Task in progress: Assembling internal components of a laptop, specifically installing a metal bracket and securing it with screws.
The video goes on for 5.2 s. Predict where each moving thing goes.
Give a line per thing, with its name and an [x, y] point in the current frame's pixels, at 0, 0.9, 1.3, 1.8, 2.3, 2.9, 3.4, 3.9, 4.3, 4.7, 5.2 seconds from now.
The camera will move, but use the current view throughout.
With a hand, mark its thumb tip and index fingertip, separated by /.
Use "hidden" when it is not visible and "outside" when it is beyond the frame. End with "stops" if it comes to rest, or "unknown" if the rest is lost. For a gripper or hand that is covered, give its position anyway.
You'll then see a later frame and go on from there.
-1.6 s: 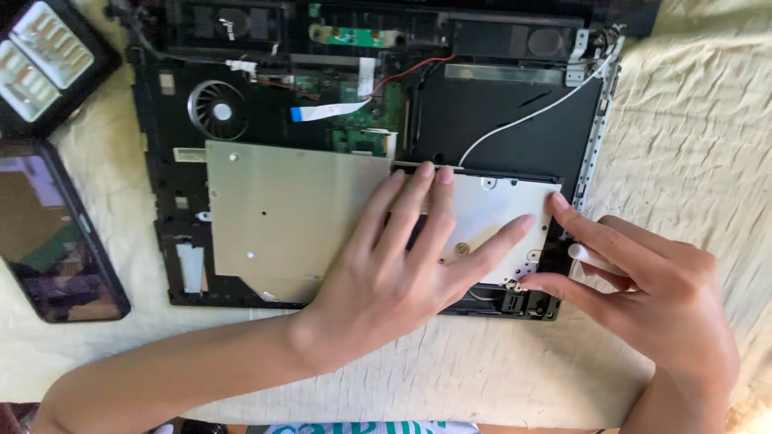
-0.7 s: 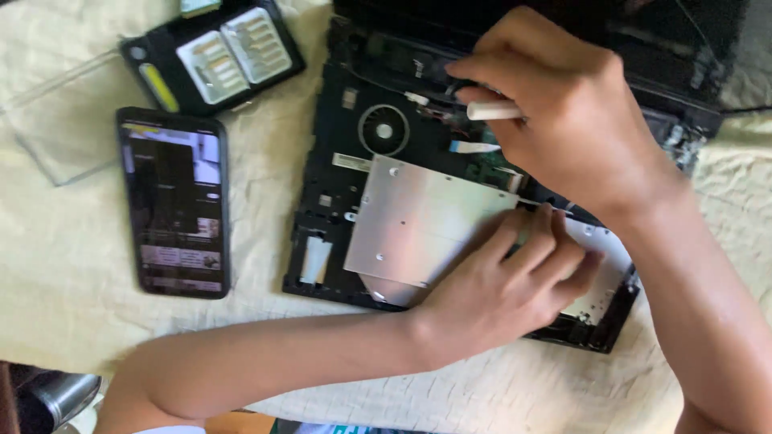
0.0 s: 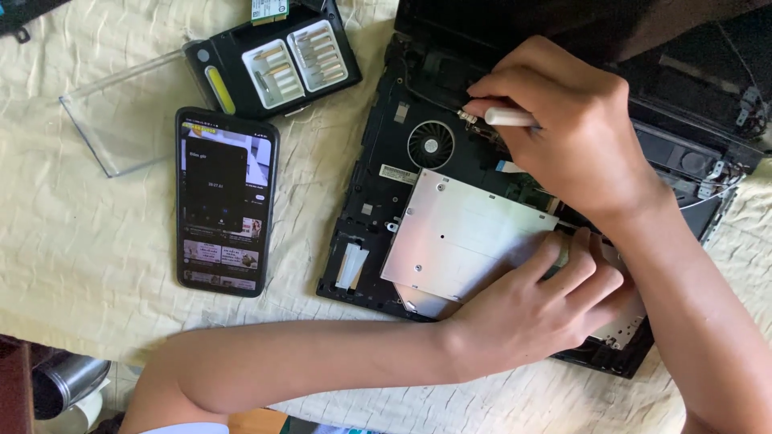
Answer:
white precision screwdriver: [513, 117] [524, 111] [519, 116] [528, 132] [675, 267] [655, 271] [641, 282] [643, 288] [641, 274] [634, 271] [650, 280]
tiny screw: hidden hidden hidden hidden [617, 261] [604, 260] [599, 260] stops
left hand: [584, 286]/[623, 257] [581, 284]/[615, 257] [582, 280]/[617, 252] [581, 283]/[619, 255] [581, 297]/[628, 270] [571, 292]/[622, 270] [564, 286]/[612, 271] stops
right hand: [486, 102]/[481, 88] [528, 97]/[505, 88] [516, 101]/[505, 100] [533, 123]/[511, 116] [629, 262]/[634, 255] [616, 267]/[619, 259] [610, 267]/[613, 261] [616, 269]/[613, 265] [603, 262]/[607, 258] [609, 257]/[612, 254] unknown

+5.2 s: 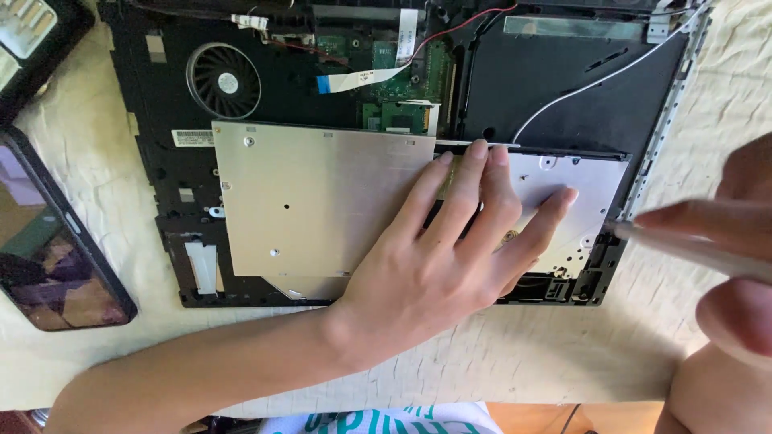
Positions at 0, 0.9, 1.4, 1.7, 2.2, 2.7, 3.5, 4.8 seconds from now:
white precision screwdriver: [634, 167] [679, 177] [666, 176] [671, 175] [665, 175] [699, 175] [657, 168] hidden
tiny screw: [546, 162] [546, 162] [551, 163] [550, 163] [554, 162] [563, 160] [569, 165] hidden
left hand: [509, 214]/[564, 177] [521, 219]/[575, 177] [537, 224]/[575, 180] [539, 225]/[576, 181] [545, 237]/[548, 171] [546, 240]/[554, 163] [545, 239]/[554, 171] [547, 249]/[553, 197]

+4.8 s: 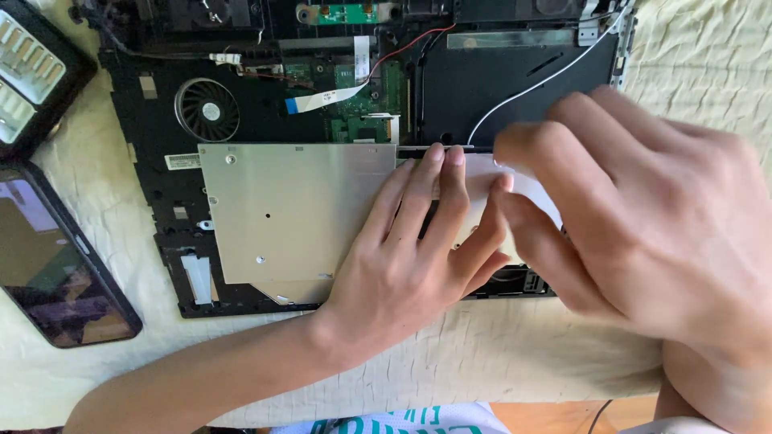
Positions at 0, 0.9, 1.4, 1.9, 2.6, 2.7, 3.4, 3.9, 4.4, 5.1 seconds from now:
white precision screwdriver: hidden [519, 162] [563, 165] [568, 158] [554, 145] [558, 155] hidden hidden hidden outside
left hand: [504, 235]/[499, 186] [497, 231]/[493, 173] [497, 231]/[493, 173] [461, 198]/[486, 168] [498, 227]/[496, 176] [499, 229]/[493, 178] [479, 220]/[470, 179] [457, 211]/[462, 178] [457, 213]/[465, 183] [458, 208]/[457, 198]
right hand: [515, 158]/[525, 143] [545, 144]/[529, 149] [544, 128]/[539, 126] [501, 128]/[530, 110] [493, 139]/[563, 162] [486, 137]/[576, 177] [347, 65]/[337, 62] [226, 25]/[199, 9] outside outside

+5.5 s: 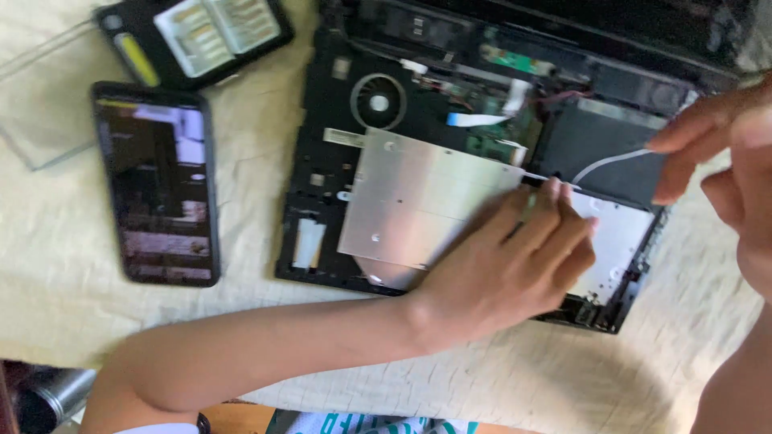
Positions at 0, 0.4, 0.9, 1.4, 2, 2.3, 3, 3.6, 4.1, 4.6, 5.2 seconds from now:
white precision screwdriver: [676, 203] outside [761, 354] [763, 304] [718, 261] [701, 258] [696, 297] [691, 336] [690, 342] [688, 349] hidden
left hand: [540, 234]/[577, 217] [567, 262]/[586, 216] [552, 260]/[595, 219] [551, 261]/[592, 219] [546, 266]/[588, 223] [545, 267]/[586, 224] [541, 261]/[582, 219] [553, 264]/[586, 219] [557, 261]/[586, 220] stops
right hand: [738, 137]/[716, 124] [716, 296]/[696, 300] [680, 332]/[701, 324] [714, 271]/[712, 254] [666, 239]/[670, 230] [667, 241]/[667, 235] unknown

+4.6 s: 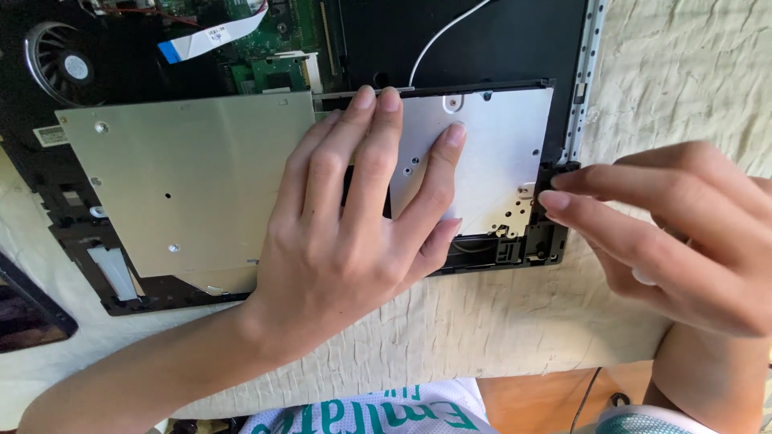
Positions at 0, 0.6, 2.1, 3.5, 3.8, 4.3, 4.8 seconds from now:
white precision screwdriver: [644, 276] hidden [658, 202] [629, 246] [627, 241] [625, 246] [627, 252]
right hand: [565, 188]/[550, 196] [555, 177]/[523, 181] [517, 193]/[570, 168] [589, 270]/[620, 250] [597, 268]/[625, 247] [576, 263]/[613, 250] [571, 234]/[610, 255]

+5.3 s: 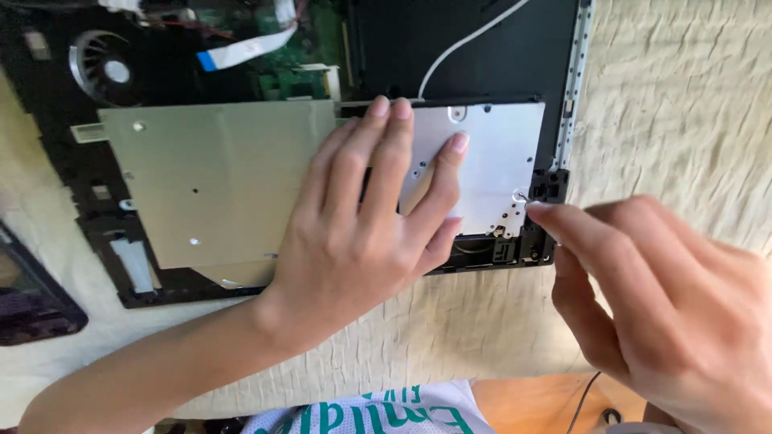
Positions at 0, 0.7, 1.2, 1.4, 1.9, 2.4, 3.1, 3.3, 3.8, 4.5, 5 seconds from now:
white precision screwdriver: [528, 203] [564, 224] [568, 218] [551, 210] [563, 218] [553, 213] [536, 205] [538, 210] [527, 205] [568, 238] [588, 232]
tiny screw: [519, 197] [510, 203] [507, 202] [508, 201] [512, 204] [512, 205] [511, 206] stops
left hand: [453, 193]/[457, 132] [449, 195]/[449, 132] [449, 195]/[450, 134] [451, 194]/[449, 135] [453, 193]/[452, 132] [452, 195]/[454, 134] [453, 198]/[452, 135] [451, 197]/[450, 139] [444, 190]/[441, 136] [461, 233]/[453, 136] [423, 174]/[448, 134]
right hand: [586, 229]/[560, 193] [572, 219]/[577, 193] [570, 217]/[577, 193] [579, 216]/[564, 203] [575, 214]/[569, 171] [572, 205]/[567, 174] [562, 228]/[561, 187] [563, 225]/[565, 221] [573, 233]/[553, 214] [559, 249]/[562, 232] [545, 210]/[562, 216]

